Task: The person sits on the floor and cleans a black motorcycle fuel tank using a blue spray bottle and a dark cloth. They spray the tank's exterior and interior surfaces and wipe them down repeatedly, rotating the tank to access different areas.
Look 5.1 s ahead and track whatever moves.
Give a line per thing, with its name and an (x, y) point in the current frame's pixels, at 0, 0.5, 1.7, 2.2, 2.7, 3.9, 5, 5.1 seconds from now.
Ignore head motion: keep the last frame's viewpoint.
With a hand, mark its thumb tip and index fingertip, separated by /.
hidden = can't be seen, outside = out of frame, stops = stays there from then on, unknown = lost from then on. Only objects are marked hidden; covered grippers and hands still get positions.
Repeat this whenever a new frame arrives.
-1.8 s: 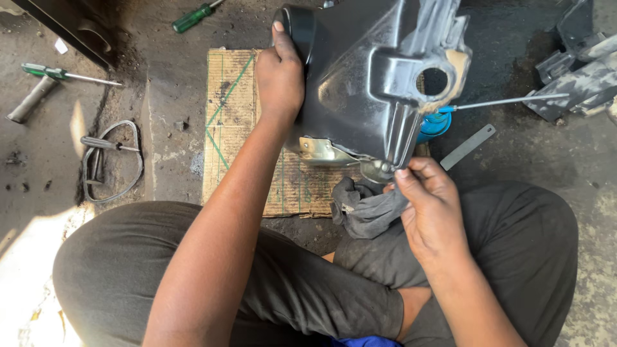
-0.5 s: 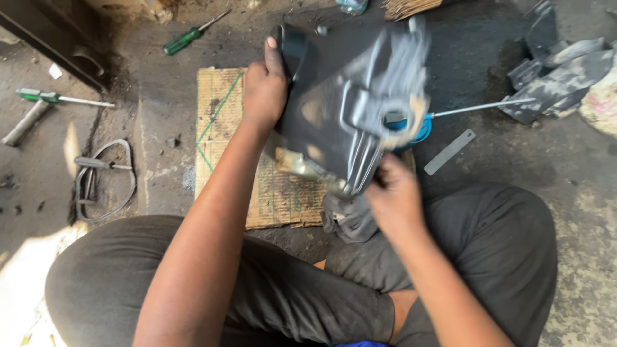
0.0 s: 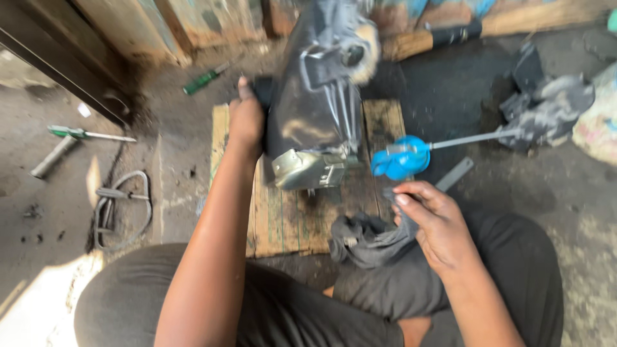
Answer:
black plastic motorcycle tank housing: (310, 96) (278, 104) (292, 109) (305, 131) (274, 153) stops
dark gray cloth: (371, 239) (364, 231) (366, 227) (370, 223) (356, 227) (342, 235) stops
left hand: (239, 77)/(259, 95) (252, 100)/(272, 107) (228, 68)/(230, 82) (257, 55)/(255, 64) (279, 103)/(257, 125) (274, 110)/(258, 131) stops
right hand: (402, 199)/(397, 192) (383, 202)/(375, 186) (393, 190)/(388, 178) (397, 188)/(395, 175) (361, 194)/(364, 185) (328, 180)/(330, 177) (319, 167)/(320, 164) (343, 168)/(345, 165)

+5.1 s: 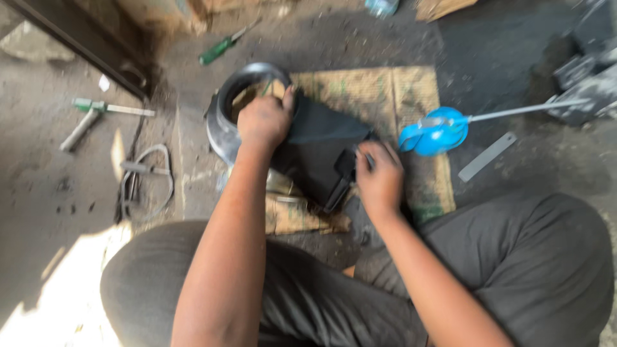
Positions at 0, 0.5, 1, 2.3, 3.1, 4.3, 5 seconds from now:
right hand: (365, 150)/(367, 147) (373, 143)/(377, 141) (368, 155)/(370, 154) (379, 156)/(378, 148) (376, 147)/(378, 142) (376, 148)/(381, 145) (374, 151)/(376, 149)

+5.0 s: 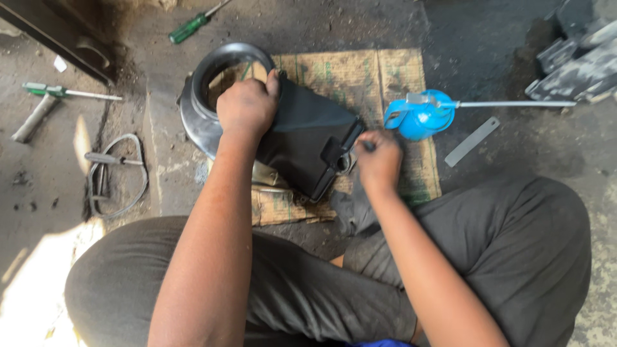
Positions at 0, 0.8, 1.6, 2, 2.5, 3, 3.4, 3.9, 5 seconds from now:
black plastic motorcycle tank housing: (276, 123) (277, 122) (275, 124) (277, 123) (277, 120) (278, 120) (279, 120) (277, 117) (287, 139)
dark gray cloth: (355, 204) (355, 207) (345, 217) (346, 216) (348, 211) (346, 214) (345, 215) (347, 212) (402, 196)
left hand: (276, 73)/(261, 99) (276, 70)/(261, 96) (274, 73)/(256, 98) (276, 72)/(259, 96) (277, 69)/(260, 94) (276, 69)/(259, 94) (277, 70)/(259, 92) (276, 66)/(259, 90) (257, 58)/(243, 80)
right hand: (362, 136)/(365, 134) (360, 147)/(361, 145) (355, 160)/(351, 153) (350, 156)/(351, 151) (353, 158)/(353, 154) (345, 155)/(345, 149) (342, 150)/(344, 145) (334, 161)/(336, 157) (458, 135)/(463, 129)

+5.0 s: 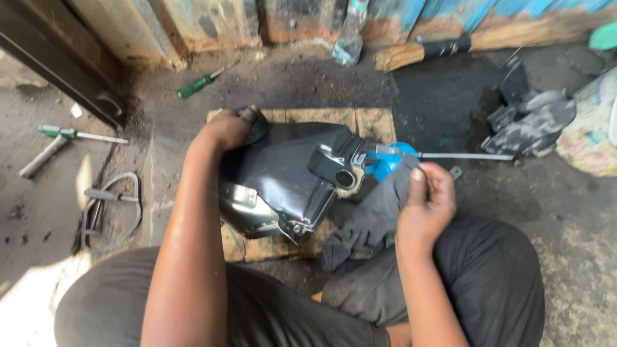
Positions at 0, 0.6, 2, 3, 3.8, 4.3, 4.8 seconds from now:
black plastic motorcycle tank housing: (275, 175) (275, 171) (263, 135) (265, 165) stops
dark gray cloth: (368, 220) (346, 236) stops
flat gray metal blade: (455, 174) (455, 174) hidden (341, 182) (344, 200) (339, 192) (339, 189)
left hand: (254, 107)/(240, 124) (266, 109)/(255, 120) (253, 75)/(234, 98) (260, 110)/(248, 126) stops
right hand: (416, 174)/(420, 169) (365, 186)/(361, 179) (436, 204)/(429, 193) (348, 191)/(354, 192) (347, 203)/(359, 212) (341, 192)/(342, 205) (345, 196)/(347, 190)

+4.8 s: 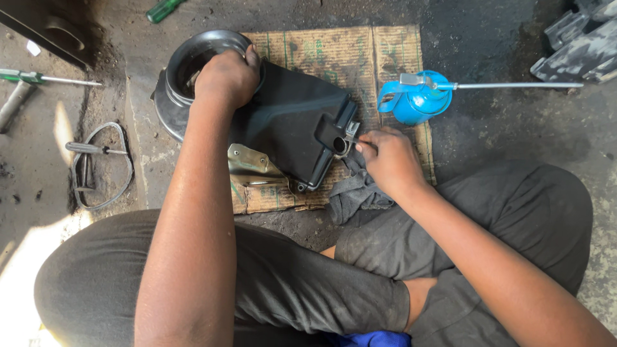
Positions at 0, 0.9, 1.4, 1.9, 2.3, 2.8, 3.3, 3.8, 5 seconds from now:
black plastic motorcycle tank housing: (260, 114) (259, 111) (262, 117) (261, 116) (260, 117) (259, 115) (269, 132) (262, 120) outside
flat gray metal blade: (355, 141) (356, 146) (361, 130) (373, 127) (361, 132) (353, 141) (360, 134) (368, 126) (431, 131)
left hand: (251, 47)/(237, 67) (254, 46)/(242, 69) (246, 50)/(238, 73) (249, 53)/(241, 75) (247, 52)/(238, 74) (251, 49)/(241, 72) (249, 66)/(242, 77) (248, 52)/(241, 75) (322, 55)/(302, 59)
right hand: (361, 147)/(363, 140) (358, 149)/(368, 155) (365, 134)/(376, 142) (381, 130)/(390, 139) (370, 138)/(378, 147) (360, 149)/(366, 157) (383, 129)/(384, 122) (382, 145)/(380, 142) (438, 136)/(444, 153)

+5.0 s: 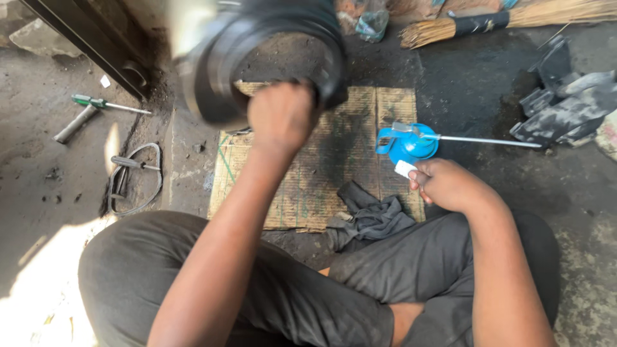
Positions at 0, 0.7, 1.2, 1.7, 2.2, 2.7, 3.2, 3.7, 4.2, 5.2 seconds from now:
black plastic motorcycle tank housing: (260, 53) (179, 110) (259, 114) (263, 109) (262, 112) (240, 97) (253, 88) (248, 90) (250, 93) (251, 101)
blue oil can with long spout: (413, 144) (413, 144) (413, 144) (408, 143) (400, 138) (387, 130) (442, 115) (443, 117) (441, 118) (437, 121)
left hand: (316, 101)/(300, 102) (193, 66)/(174, 93) (210, 76)/(225, 100) (209, 83)/(227, 85) (205, 79)/(226, 81) (168, 60)/(195, 65) (175, 55)/(198, 68) (176, 57)/(198, 66) (179, 58)/(208, 66) (188, 63)/(212, 74)
right hand: (412, 174)/(417, 189) (468, 179)/(479, 162) (369, 138)/(373, 140) (365, 156)/(379, 143) (366, 128)/(357, 120) (433, 118)/(423, 127) (530, 116)/(511, 130) (527, 115)/(499, 126) (524, 116)/(496, 128) (505, 114)/(486, 129)

